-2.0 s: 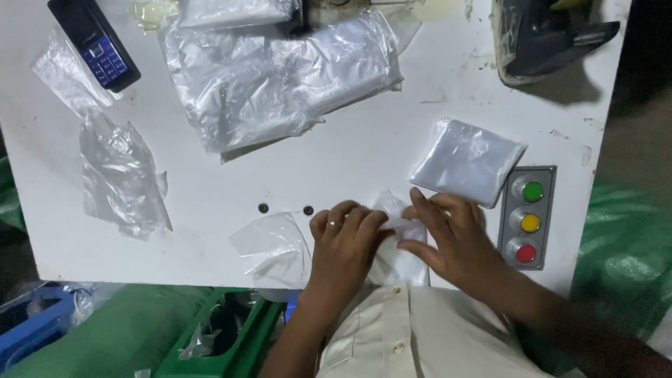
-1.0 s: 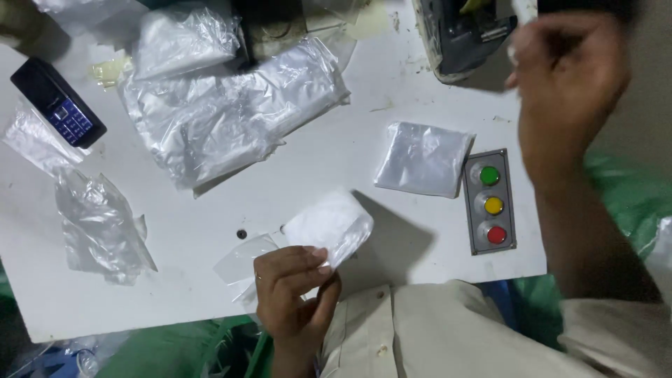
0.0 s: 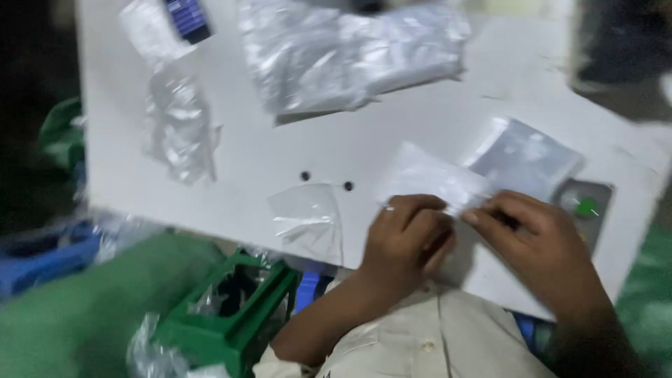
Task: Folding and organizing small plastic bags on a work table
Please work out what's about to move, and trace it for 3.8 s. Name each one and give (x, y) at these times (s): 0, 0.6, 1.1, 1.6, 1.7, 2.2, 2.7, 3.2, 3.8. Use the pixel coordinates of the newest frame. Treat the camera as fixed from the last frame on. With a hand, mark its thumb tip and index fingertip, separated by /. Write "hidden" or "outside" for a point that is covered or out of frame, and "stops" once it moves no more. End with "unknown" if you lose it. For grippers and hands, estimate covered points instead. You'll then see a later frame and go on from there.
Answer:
folded white plastic bag packet: (433, 184) (502, 177) (510, 184) outside hidden hidden hidden hidden hidden
flat square plastic bag packet: (527, 160) (527, 160) (509, 211) outside hidden hidden hidden hidden hidden
small clear plastic bag: (308, 220) (318, 234) (264, 197) (208, 160) stops
stack of clear plastic bags: hidden hidden hidden hidden hidden outside (534, 8) (555, 77) (536, 189)
stack of clear plastic bags: hidden hidden hidden hidden hidden outside outside outside (392, 202)
left hand: (450, 231)/(444, 221) (302, 217)/(298, 218) unknown
right hand: (466, 218)/(474, 228) (487, 187)/(531, 134) (499, 182)/(536, 172) outside outside outside unknown

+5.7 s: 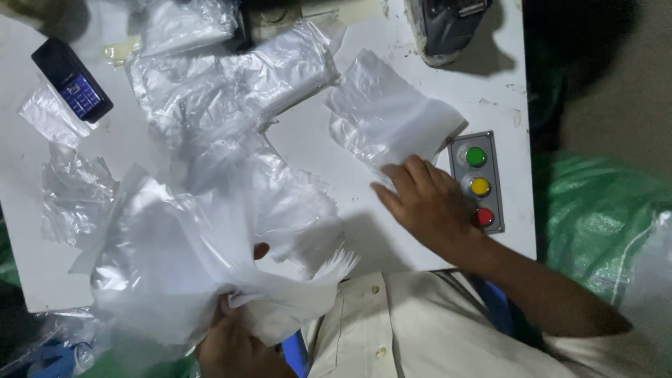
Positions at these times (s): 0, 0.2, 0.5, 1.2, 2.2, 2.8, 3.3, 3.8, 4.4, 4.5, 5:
small clear plastic bag: (128, 222) (128, 222) (128, 222) (128, 222) (128, 222) (128, 222) (128, 222) (128, 222) (120, 231) (125, 235) (320, 183)
stack of clear plastic bags: (178, 257) (170, 263) (147, 273) (386, 114) (381, 101) (441, 250) (404, 261) (376, 196) (401, 162) (405, 165) (356, 171)
left hand: (230, 295)/(248, 256) (254, 323)/(231, 292) (238, 294)/(251, 270) (378, 123)/(367, 113) (399, 102)/(341, 109) (401, 278)/(365, 298) (387, 272)/(382, 251) (357, 234)/(318, 193) (97, 230)/(100, 236) (92, 231)/(98, 235) (288, 186)/(297, 189)
right hand: (375, 184)/(388, 179) (400, 158)/(400, 167) (355, 218)/(353, 218) (434, 112)/(417, 99) (414, 121)/(433, 85) (453, 247)/(437, 230) (408, 241)/(394, 232) (384, 231)/(394, 201) (396, 186)/(400, 149) (397, 184)/(402, 149) (354, 194)/(356, 174)

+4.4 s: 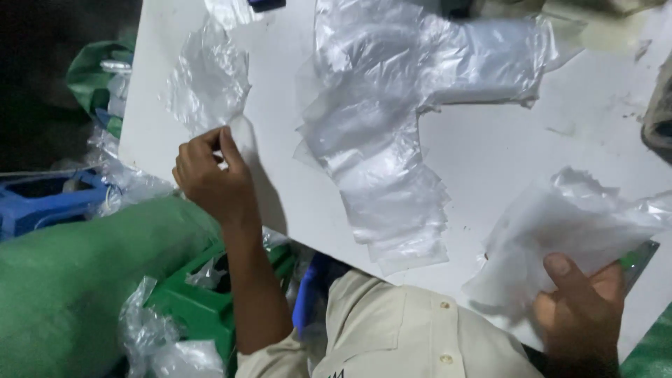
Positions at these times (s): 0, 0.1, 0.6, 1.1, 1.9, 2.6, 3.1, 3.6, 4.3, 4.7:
small clear plastic bag: (239, 142) (244, 149) (451, 201) hidden hidden hidden hidden hidden hidden hidden
stack of clear plastic bags: (562, 236) (563, 241) (502, 215) (623, 219) (475, 223) (505, 223) (514, 232) (524, 210) (536, 221) (530, 225)
left hand: (226, 132)/(224, 139) (225, 134)/(225, 139) (424, 191)/(431, 198) (319, 166)/(321, 179) (431, 207)/(429, 205) (531, 244)/(522, 233) (546, 253)/(546, 241) (555, 246)/(553, 236) (578, 243)/(570, 235) (624, 298)/(620, 280)
right hand: (546, 258)/(563, 219) (547, 256)/(565, 219) (487, 236)/(495, 214) (580, 223)/(626, 199) (479, 246)/(486, 213) (512, 249)/(522, 210) (516, 257)/(529, 234) (524, 239)/(552, 216) (547, 256)/(542, 219) (537, 273)/(530, 239)

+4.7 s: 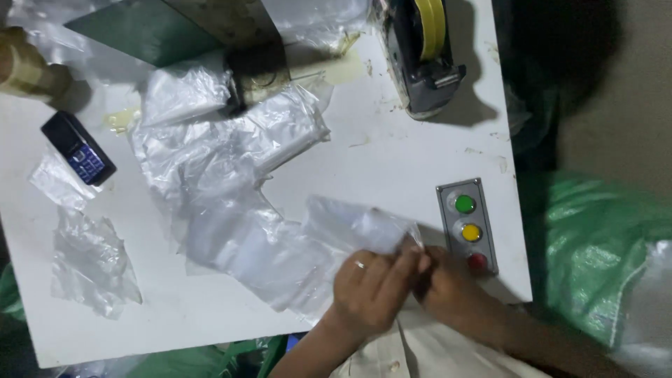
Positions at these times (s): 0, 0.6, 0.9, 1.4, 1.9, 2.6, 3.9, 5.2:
stack of clear plastic bags: (362, 231) (375, 186) (371, 214) (390, 226) (382, 244) (390, 262) (397, 221) (398, 203)
stack of clear plastic bags: (257, 252) (257, 252) (257, 252) (257, 252) (257, 252) (257, 252) (257, 252) (361, 315)
left hand: (422, 259)/(413, 247) (380, 207)/(376, 175) (375, 195)/(355, 181) (374, 220)/(374, 217) (356, 232)/(363, 230) (366, 242)/(363, 244) (363, 241)/(360, 235) (353, 342)/(347, 335)
right hand: (408, 256)/(390, 232) (412, 173)/(409, 157) (385, 177)/(377, 158) (387, 254)/(409, 195) (392, 269)/(390, 240) (392, 241)/(388, 223) (390, 229)/(400, 190) (401, 288)/(371, 269)

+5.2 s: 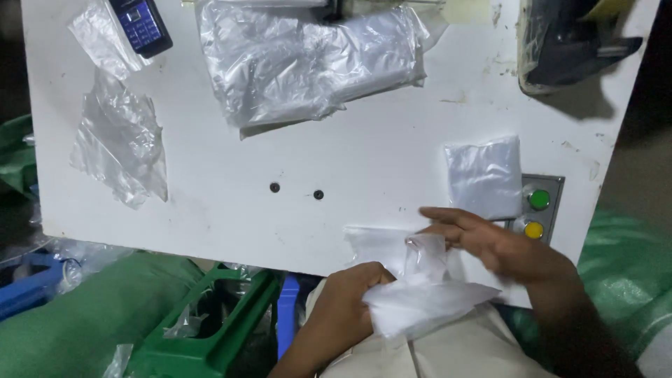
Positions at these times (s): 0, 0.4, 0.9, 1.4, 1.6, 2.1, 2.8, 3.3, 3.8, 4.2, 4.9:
stack of clear plastic bags: (415, 281) (404, 262) (395, 218) (427, 203) (436, 197) (427, 206) (422, 199) (401, 211) (425, 195) (393, 207) (357, 193)
small clear plastic bag: hidden hidden hidden (135, 175) (145, 178) (133, 211) (324, 188) (380, 182) (319, 174) (366, 187) (337, 171)
left hand: (393, 304)/(390, 296) (380, 270)/(351, 291) (373, 242)/(376, 234) (130, 171)/(135, 177) (114, 174)/(128, 190) (106, 199)/(107, 207) (299, 198)/(296, 205) (309, 195)/(321, 209) (298, 198)/(305, 202) (333, 193)/(341, 216) (382, 199)/(374, 206)
right hand: (463, 267)/(421, 239) (431, 277)/(437, 219) (385, 255)/(401, 204) (408, 217)/(419, 185) (416, 214)/(428, 188) (405, 223)/(419, 201) (409, 211)/(417, 195) (399, 227)/(402, 205) (418, 207)/(421, 188) (386, 216)/(395, 192) (384, 244)/(376, 224)

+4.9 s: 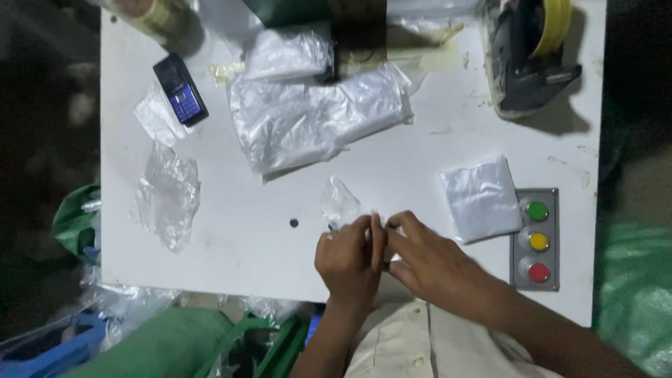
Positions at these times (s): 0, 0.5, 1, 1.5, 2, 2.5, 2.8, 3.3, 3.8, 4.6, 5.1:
stack of clear plastic bags: (362, 218) (371, 215) (387, 150) stops
stack of clear plastic bags: (433, 11) (433, 11) (433, 11) outside (468, 94) (515, 181) (484, 200) (422, 218) (411, 221) (456, 184) (410, 299)
stack of clear plastic bags: (226, 26) (226, 26) (226, 26) outside (268, 145) (332, 209) (324, 218) stops
left hand: (378, 216)/(373, 224) (381, 214)/(381, 209) (252, 75)/(253, 73) outside (263, 136)/(243, 119) (443, 204)/(452, 183) (442, 237)/(439, 230) (422, 248)/(411, 247) (404, 243)/(393, 262) (217, 206)/(189, 208) (388, 332)/(367, 349)
right hand: (391, 261)/(382, 244) (390, 211)/(386, 193) (440, 77)/(444, 68) outside (461, 104)/(499, 90) (479, 180)/(491, 160) (502, 250)/(502, 201) (468, 224)/(463, 198) (447, 223)/(433, 195) (477, 201)/(487, 197) (464, 297)/(456, 267)

